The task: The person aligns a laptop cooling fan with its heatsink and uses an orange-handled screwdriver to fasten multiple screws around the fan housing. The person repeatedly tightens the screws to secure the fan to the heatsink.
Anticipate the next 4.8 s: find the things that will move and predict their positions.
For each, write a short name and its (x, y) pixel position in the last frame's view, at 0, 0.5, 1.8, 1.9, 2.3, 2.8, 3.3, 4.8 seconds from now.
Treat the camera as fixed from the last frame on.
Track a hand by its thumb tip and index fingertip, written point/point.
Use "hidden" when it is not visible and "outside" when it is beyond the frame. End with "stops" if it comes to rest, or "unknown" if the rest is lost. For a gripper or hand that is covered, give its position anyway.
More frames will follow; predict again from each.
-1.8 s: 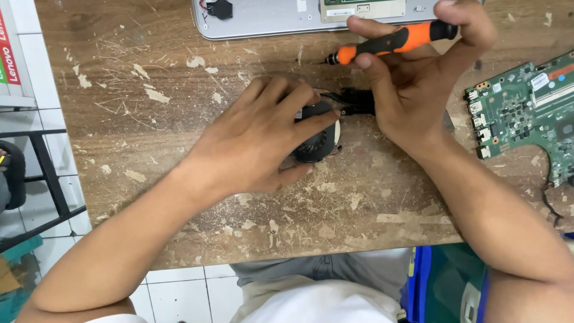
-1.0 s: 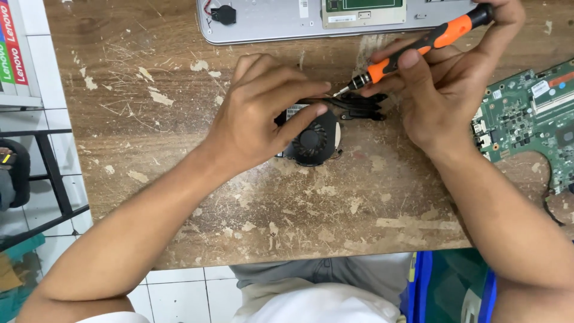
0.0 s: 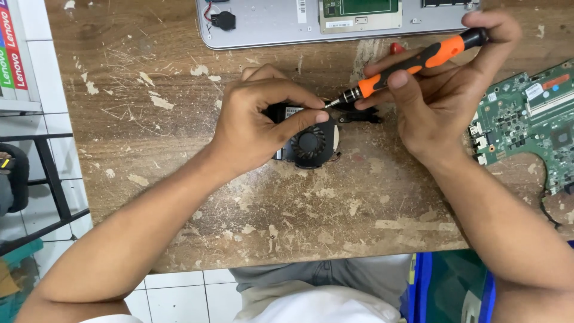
orange and black screwdriver: (409, 66) (408, 70) (415, 75) (417, 73) (413, 85) (365, 122) (367, 120) (347, 134)
black laptop cooling fan with heatsink: (315, 134) (316, 133) (319, 132) (317, 132) (329, 113) (327, 106) stops
left hand: (325, 117)/(319, 108) (321, 112)/(315, 104) (320, 181)/(329, 98) (305, 176)/(326, 115) (317, 158)/(330, 106) (308, 152)/(324, 130) (303, 154)/(325, 135) (306, 155)/(320, 137)
right hand: (395, 63)/(457, 34) (395, 72)/(455, 44) (382, 94)/(498, 24) (383, 95)/(500, 26) (379, 105)/(481, 48) (336, 144)/(400, 112) (339, 136)/(407, 110) (325, 147)/(377, 136)

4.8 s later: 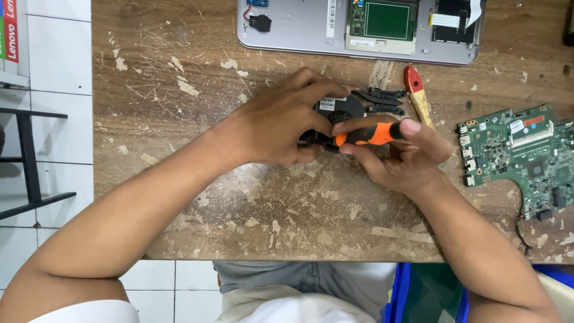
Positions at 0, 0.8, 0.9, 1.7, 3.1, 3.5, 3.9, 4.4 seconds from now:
orange and black screwdriver: (370, 135) (442, 74) (445, 74) (436, 77) (371, 138) (365, 140) (354, 155) (345, 159)
black laptop cooling fan with heatsink: (341, 114) (347, 128) (349, 127) (362, 118) (338, 128) stops
left hand: (317, 156)/(332, 142) (337, 158)/(349, 127) (342, 162)/(349, 123) (348, 137)/(354, 125) (315, 162)/(333, 146) (315, 152)/(328, 148) (309, 150)/(326, 154) (309, 152)/(327, 151)
right hand: (343, 147)/(403, 135) (432, 80)/(518, 30) (436, 79)/(516, 30) (436, 79)/(489, 36) (346, 157)/(408, 130) (344, 163)/(400, 133) (333, 166)/(375, 151) (328, 171)/(358, 155)

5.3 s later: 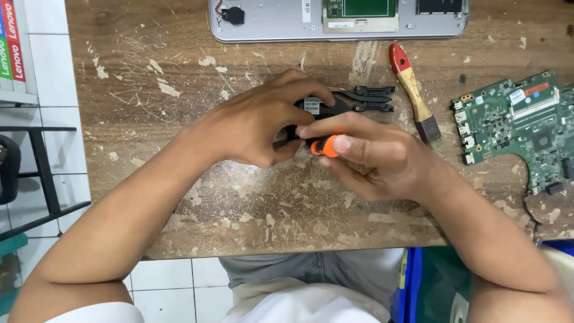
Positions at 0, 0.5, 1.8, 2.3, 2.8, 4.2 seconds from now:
orange and black screwdriver: (326, 145) (326, 146) (323, 149) (320, 155) (318, 151) (312, 152)
left hand: (302, 147)/(302, 142) (300, 145)/(314, 141) (300, 146)/(316, 141) (300, 150)/(316, 141) (301, 148)/(318, 139) (304, 152)/(314, 143)
right hand: (325, 159)/(338, 139) (325, 155)/(327, 127) (315, 163)/(335, 143) (324, 163)/(333, 161) (313, 157)/(325, 153) (318, 155)/(313, 156)

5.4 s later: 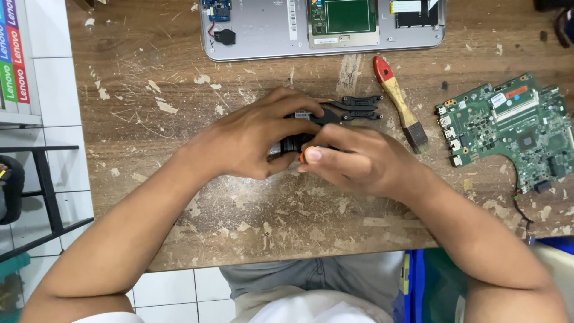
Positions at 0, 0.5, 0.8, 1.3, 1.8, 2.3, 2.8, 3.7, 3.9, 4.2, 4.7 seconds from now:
orange and black screwdriver: (305, 155) (312, 154) (305, 156) (360, 96) (387, 76) (397, 71) (401, 75) (394, 79) stops
black laptop cooling fan with heatsink: (315, 122) (314, 123) (314, 123) (320, 136) (325, 126) (326, 121) (326, 133) (321, 133) stops
left hand: (301, 155)/(317, 137) (297, 157)/(307, 144) (301, 159)/(304, 146) (294, 161)/(322, 134) (306, 148)/(323, 123) (307, 136)/(324, 113) (304, 157)/(322, 130) (309, 167)/(318, 124) (307, 172)/(326, 117) (309, 178)/(305, 129) (305, 182)/(321, 123)
right hand: (305, 161)/(312, 153) (314, 168)/(313, 147) (303, 163)/(302, 152) (342, 116)/(396, 64) (381, 79)/(428, 33) (384, 79)/(440, 31) (386, 80)/(446, 40) (376, 91)/(445, 62) (375, 90)/(450, 58) (374, 92)/(439, 53) (371, 92)/(439, 52)

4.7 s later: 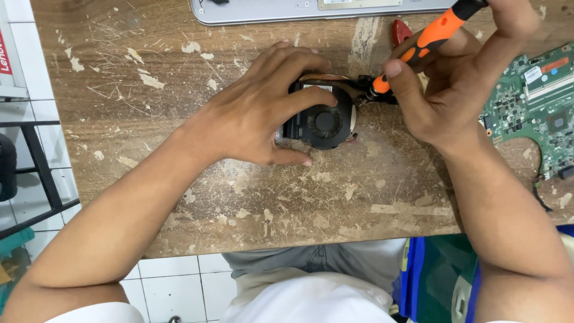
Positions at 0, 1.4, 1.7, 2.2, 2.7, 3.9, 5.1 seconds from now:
orange and black screwdriver: (418, 48) (362, 51) (377, 44) (379, 45) (384, 42) (399, 45) (401, 49)
left hand: (310, 167)/(330, 102) (314, 148)/(331, 113) (318, 144)/(305, 115) (318, 150)/(334, 116) (319, 144)/(309, 111) (310, 74)/(308, 73) (310, 73)/(310, 73)
right hand: (392, 64)/(493, 12) (366, 59)/(393, 45) (382, 50)/(419, 36) (381, 50)/(418, 35) (386, 49)/(425, 32) (413, 39)/(447, 14) (408, 51)/(450, 29)

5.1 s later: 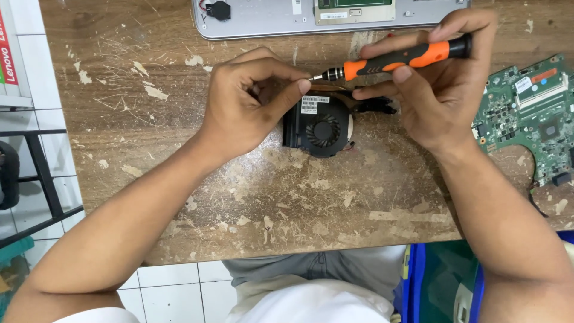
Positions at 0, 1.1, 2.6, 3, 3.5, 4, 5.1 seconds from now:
orange and black screwdriver: (392, 61) (395, 66) (441, 40) (439, 39) (435, 44) (407, 55) (395, 71)
black laptop cooling fan with heatsink: (327, 121) (327, 121) (328, 121) (327, 120) (326, 118) (318, 98) (318, 97)
left hand: (307, 83)/(307, 83) (308, 87)/(307, 84) (314, 177)/(340, 114) (316, 156)/(304, 113) (319, 157)/(332, 103) (312, 139)/(322, 95) (312, 143)/(292, 96)
right hand: (399, 63)/(436, 43) (403, 73)/(439, 54) (429, 44)/outside (433, 48)/outside (429, 50)/outside (406, 59)/(465, 15) (386, 83)/(441, 36)

